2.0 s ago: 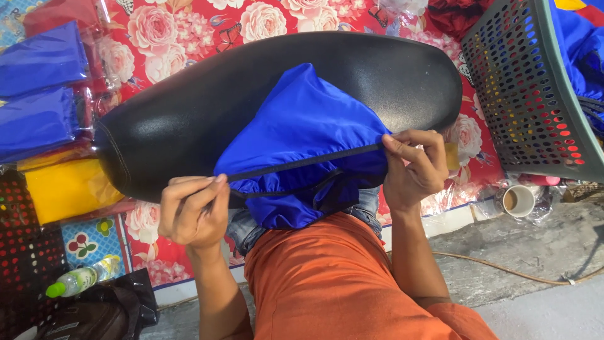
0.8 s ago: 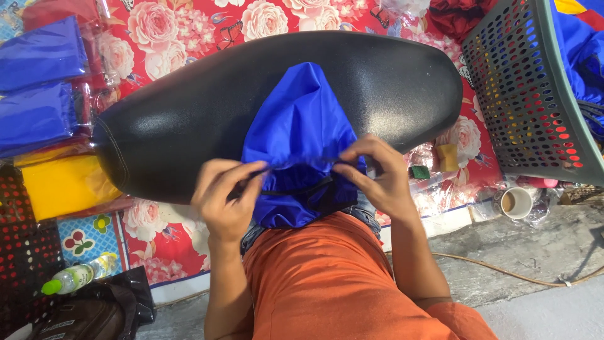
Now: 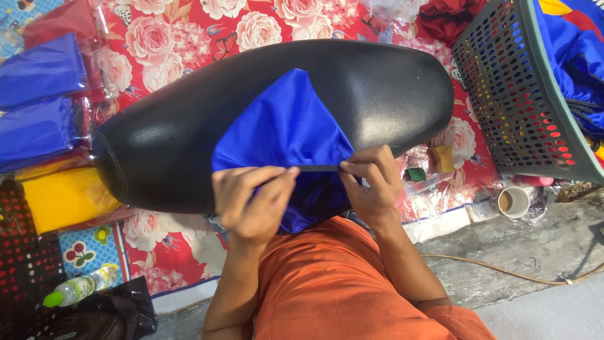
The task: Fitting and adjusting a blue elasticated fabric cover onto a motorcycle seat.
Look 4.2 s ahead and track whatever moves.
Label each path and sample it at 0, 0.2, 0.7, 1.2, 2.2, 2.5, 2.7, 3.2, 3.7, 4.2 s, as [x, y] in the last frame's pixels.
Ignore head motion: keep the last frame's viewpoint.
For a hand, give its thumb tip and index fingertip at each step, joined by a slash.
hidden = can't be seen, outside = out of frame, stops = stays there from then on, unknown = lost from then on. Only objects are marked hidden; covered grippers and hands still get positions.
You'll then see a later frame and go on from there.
blue elasticated fabric seat cover: [288, 146] [291, 144] [322, 143] [324, 137] [309, 150] [317, 150] [318, 150] [317, 152] [304, 126] [305, 122]
left hand: [292, 164]/[294, 175] [271, 167]/[272, 177] [262, 181]/[271, 184] [286, 167]/[288, 172] [278, 167]/[288, 161] [266, 143]/[275, 154] [250, 134]/[259, 142] [280, 169]/[276, 166] [300, 153]/[304, 141] [301, 130]/[306, 122]
right hand: [340, 158]/[344, 164] [370, 138]/[369, 151] [350, 156]/[347, 165] [347, 157]/[354, 162] [352, 143]/[354, 137] [351, 127]/[359, 145] [362, 123]/[349, 123] [338, 158]/[332, 154] [324, 153]/[341, 149] [341, 184]/[341, 172]

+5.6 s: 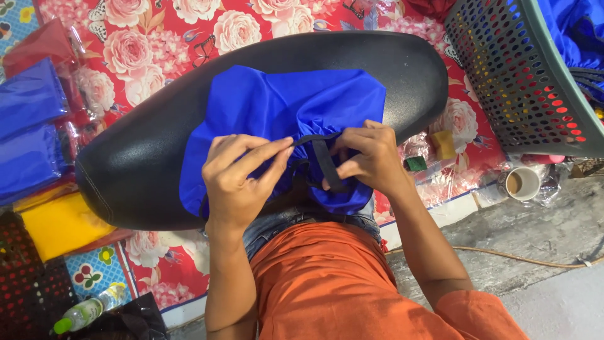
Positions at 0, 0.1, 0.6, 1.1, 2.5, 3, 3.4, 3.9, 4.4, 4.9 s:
blue elasticated fabric seat cover: [285, 127] [284, 128] [284, 147] [282, 149] [293, 136] [282, 141] [283, 156] [280, 152] [271, 148] [270, 145]
left hand: [285, 144]/[290, 143] [286, 149]/[291, 147] [272, 144]/[263, 172] [256, 154]/[251, 178] [256, 178]/[251, 181] [274, 173]/[275, 167] [242, 161]/[248, 184] [270, 178]/[264, 175] [210, 173]/[226, 168] [294, 160]/[296, 162]
right hand: [329, 185]/[332, 157] [331, 192]/[336, 149] [356, 105]/[337, 150] [353, 114]/[337, 150] [378, 135]/[381, 149] [344, 148]/[346, 144] [351, 130]/[357, 149] [333, 160]/[327, 151] [327, 155]/[328, 124] [342, 153]/[344, 161]

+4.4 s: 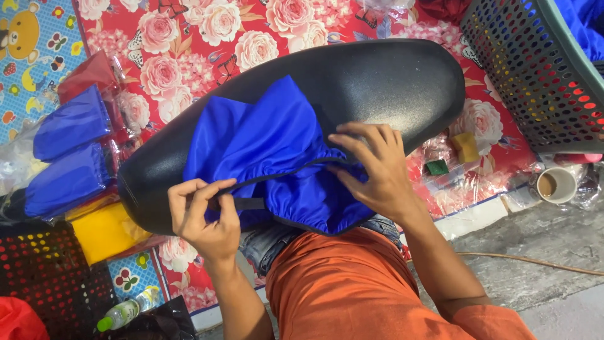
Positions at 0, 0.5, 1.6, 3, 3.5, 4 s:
blue elasticated fabric seat cover: [276, 159] [272, 156] [270, 160] [276, 160] [258, 165] [264, 161]
left hand: [220, 183]/[233, 179] [294, 170]/[296, 171] [265, 185]/[267, 181] [254, 198]/[226, 181] [296, 172]/[303, 174] [239, 186]/[242, 193]
right hand: [330, 164]/[328, 135] [342, 162]/[344, 170] [332, 164]/[328, 156] [355, 140]/[359, 146] [327, 161]/[333, 162] [355, 144]/[354, 150]

